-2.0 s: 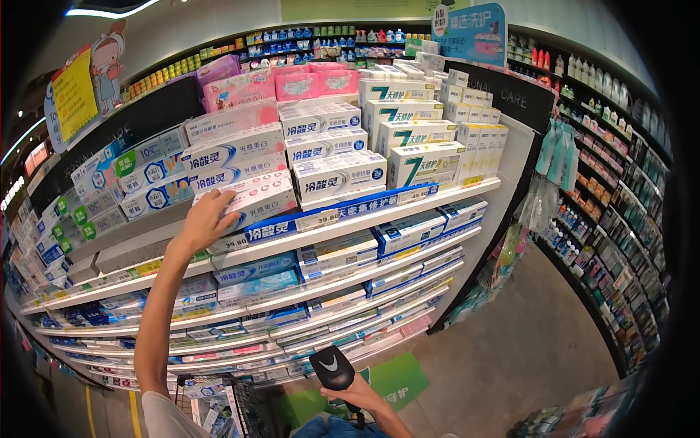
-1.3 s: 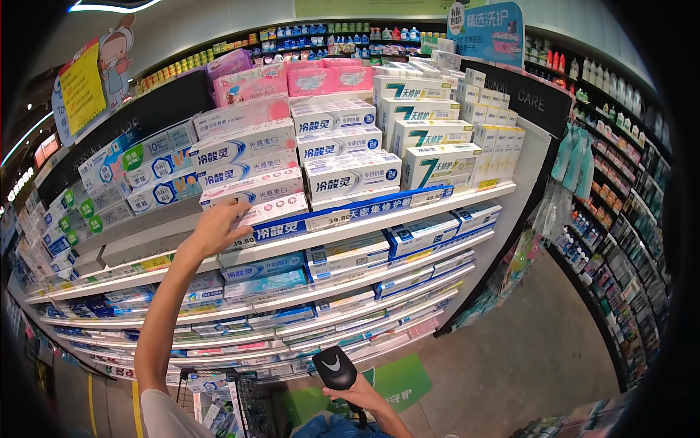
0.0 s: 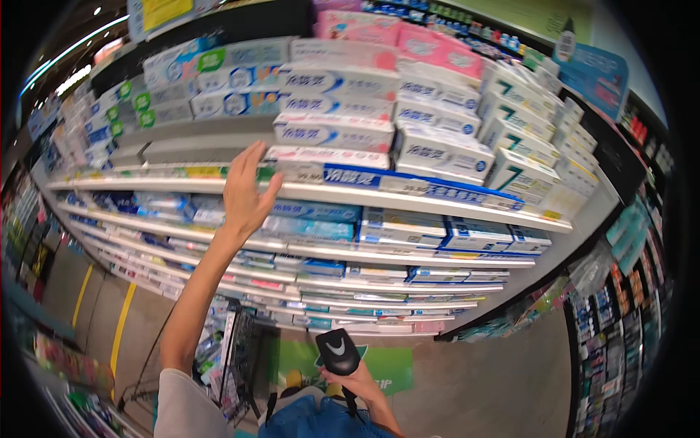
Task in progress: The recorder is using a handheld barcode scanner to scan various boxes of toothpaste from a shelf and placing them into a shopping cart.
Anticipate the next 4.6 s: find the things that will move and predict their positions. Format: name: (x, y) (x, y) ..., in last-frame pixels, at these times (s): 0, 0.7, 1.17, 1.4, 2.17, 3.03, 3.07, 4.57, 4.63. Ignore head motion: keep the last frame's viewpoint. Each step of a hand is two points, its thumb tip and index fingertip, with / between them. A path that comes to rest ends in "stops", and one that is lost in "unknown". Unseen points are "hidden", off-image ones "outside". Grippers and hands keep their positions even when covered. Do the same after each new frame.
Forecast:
black handheld barcode scanner: (338, 353) (297, 352) (258, 351) (254, 355) (263, 349) (253, 340) (253, 340) (255, 331) (256, 325)
white and pink toothpaste box: hidden (231, 335) (231, 335) (231, 335) (225, 335) (188, 325) (188, 323) (242, 374) (242, 364)
left hand: (277, 176)/(266, 146) (190, 373)/(188, 372) (224, 377)/(220, 379) (227, 366)/(220, 364) (227, 355)/(216, 350) (181, 354)/(168, 338) (180, 352)/(167, 337) (213, 369)/(224, 371) (218, 359)/(228, 360)
right hand: (326, 372)/(325, 365) (288, 374)/(288, 363) (251, 373)/(253, 366) (248, 376)/(250, 370) (255, 370)/(257, 364) (246, 362)/(248, 351) (246, 361)/(247, 350) (241, 347)/(254, 332) (237, 343)/(250, 330)

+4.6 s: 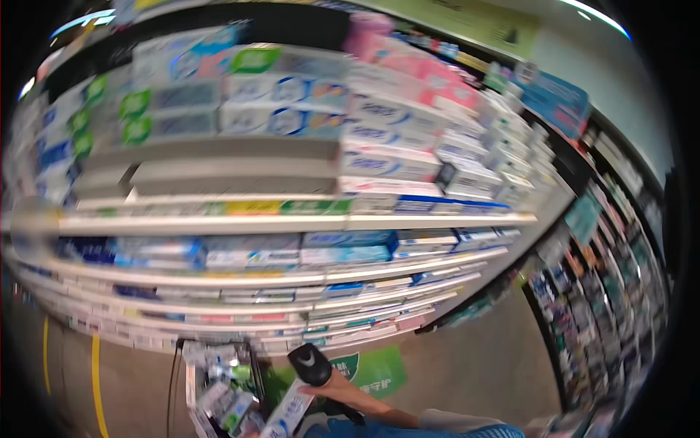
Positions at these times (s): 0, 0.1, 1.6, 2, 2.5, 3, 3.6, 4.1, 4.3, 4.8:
black handheld barcode scanner: (311, 366) (309, 359) (343, 362) (369, 352) (379, 339) (378, 340) (374, 347) (315, 384) (316, 388) (326, 396)
white and pink toothpaste box: (288, 412) (286, 402) (347, 227) (414, 157) (410, 140) stops
white and pink toothpaste box: hidden hidden hidden hidden hidden hidden hidden (244, 424) (248, 418) (218, 417)
left hand: (254, 417)/(263, 414) (257, 404)/(265, 401) (315, 265)/(307, 222) (414, 163)/(406, 135) (402, 147)/(414, 123) (394, 151)/(410, 130) (200, 280)/(181, 257) (251, 434)/(236, 431) (260, 426)/(242, 421) (216, 417)/(213, 413)
right hand: (305, 387)/(305, 368) (298, 385)/(299, 366) (340, 387)/(332, 376) (362, 376)/(356, 356) (374, 359)/(365, 349) (371, 362)/(365, 346) (367, 372)/(360, 359) (321, 406)/(312, 397) (321, 413)/(311, 402) (325, 421)/(319, 409)

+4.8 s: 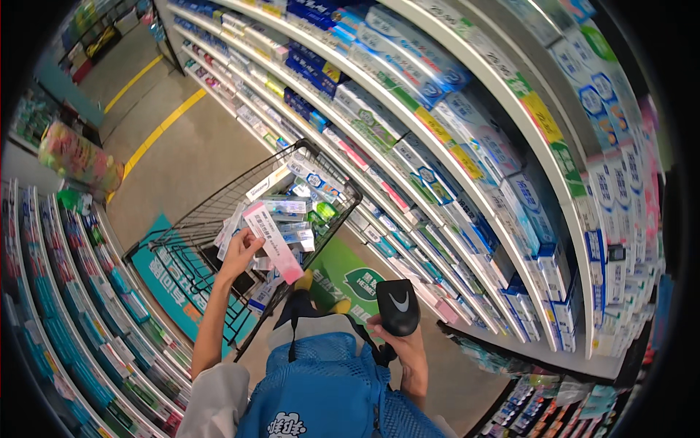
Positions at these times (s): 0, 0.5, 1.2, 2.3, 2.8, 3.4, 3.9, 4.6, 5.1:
black handheld barcode scanner: (398, 308) (446, 325) (464, 336) (447, 361) (472, 342) (467, 348) (470, 355) (469, 347) (469, 346)
white and pink toothpaste box: (272, 242) (376, 285) (419, 324) (425, 308) (424, 296) (622, 220) (602, 204) (594, 198) (594, 199)
left hand: (262, 241)/(263, 234) (345, 275)/(350, 265) (398, 334)/(410, 295) (416, 328)/(422, 302) (432, 304)/(423, 282) (613, 224)/(630, 210) (596, 205)/(613, 196) (576, 186)/(599, 159) (576, 184)/(597, 158)
right hand: (374, 328)/(378, 314) (422, 335)/(432, 314) (450, 344)/(448, 328) (430, 380)/(440, 358) (457, 350)/(456, 336) (453, 355)/(453, 342) (457, 358)/(458, 348) (457, 352)/(455, 341) (456, 350)/(456, 340)

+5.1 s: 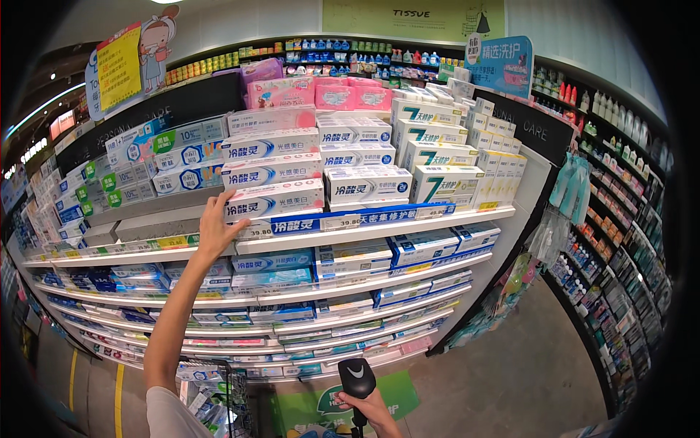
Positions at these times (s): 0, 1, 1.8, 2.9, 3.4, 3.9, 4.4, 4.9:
left hand: (246, 222)/(233, 191) (235, 214)/(224, 191) (234, 225)/(225, 207) (226, 196)/(227, 203) (223, 191)/(225, 208) (234, 208)/(229, 190) (237, 177)/(223, 166) (236, 174)/(228, 171)

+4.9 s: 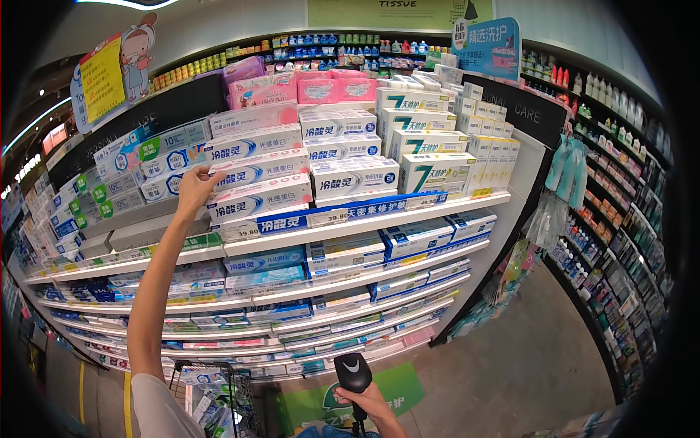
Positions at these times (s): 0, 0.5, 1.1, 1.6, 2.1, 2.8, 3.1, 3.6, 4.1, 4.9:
black handheld barcode scanner: (353, 373) (356, 375) (358, 378) (372, 364) (393, 359) (399, 365) (396, 363) (391, 363) (395, 363) (390, 361)
white and pink toothpaste box: (260, 199) (260, 199) (260, 199) (259, 211) (314, 384) (323, 388) stops
left hand: (221, 175)/(213, 173) (232, 180)/(210, 174) (228, 183)/(207, 178) (230, 240)/(212, 219) (277, 394)/(264, 366) (231, 189)/(214, 170) (229, 187)/(214, 171) (215, 163)/(216, 172) (221, 162)/(218, 156) (226, 187)/(213, 164)
right hand: (338, 390)/(338, 383) (341, 391)/(341, 384) (343, 392)/(342, 385) (350, 382)/(355, 366) (364, 387)/(376, 357) (370, 384)/(382, 363) (366, 383)/(378, 364) (363, 385)/(374, 362) (367, 384)/(380, 359) (361, 381)/(375, 359)

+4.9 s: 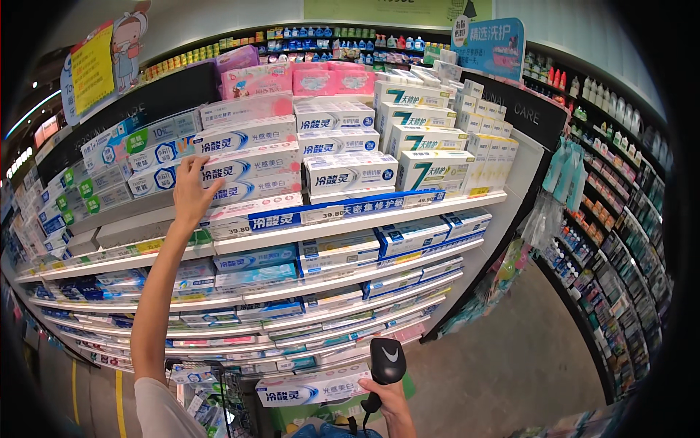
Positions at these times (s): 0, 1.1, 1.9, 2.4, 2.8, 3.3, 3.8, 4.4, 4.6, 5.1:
black handheld barcode scanner: (387, 361) (397, 366) (390, 366) (392, 370) (383, 369) (383, 373) (385, 373) (380, 371) (375, 371) (369, 367)
white and pink toothpaste box: (316, 388) (247, 197) (253, 195) stops
left hand: (219, 182)/(206, 158) (236, 205)/(235, 181) (231, 219)/(229, 184) (230, 217)/(229, 183) (231, 216)/(230, 184) (240, 218)/(235, 183) (236, 216)/(230, 180) (237, 217)/(231, 183) (237, 218)/(231, 183) (231, 221)/(222, 186)
right hand: (359, 383)/(372, 360) (376, 383)/(376, 364) (369, 382)/(368, 366) (371, 385)/(369, 371) (364, 386)/(363, 371) (363, 389)/(362, 374) (364, 390)/(363, 375) (359, 387)/(359, 375) (355, 387)/(353, 375) (349, 382)/(348, 371)

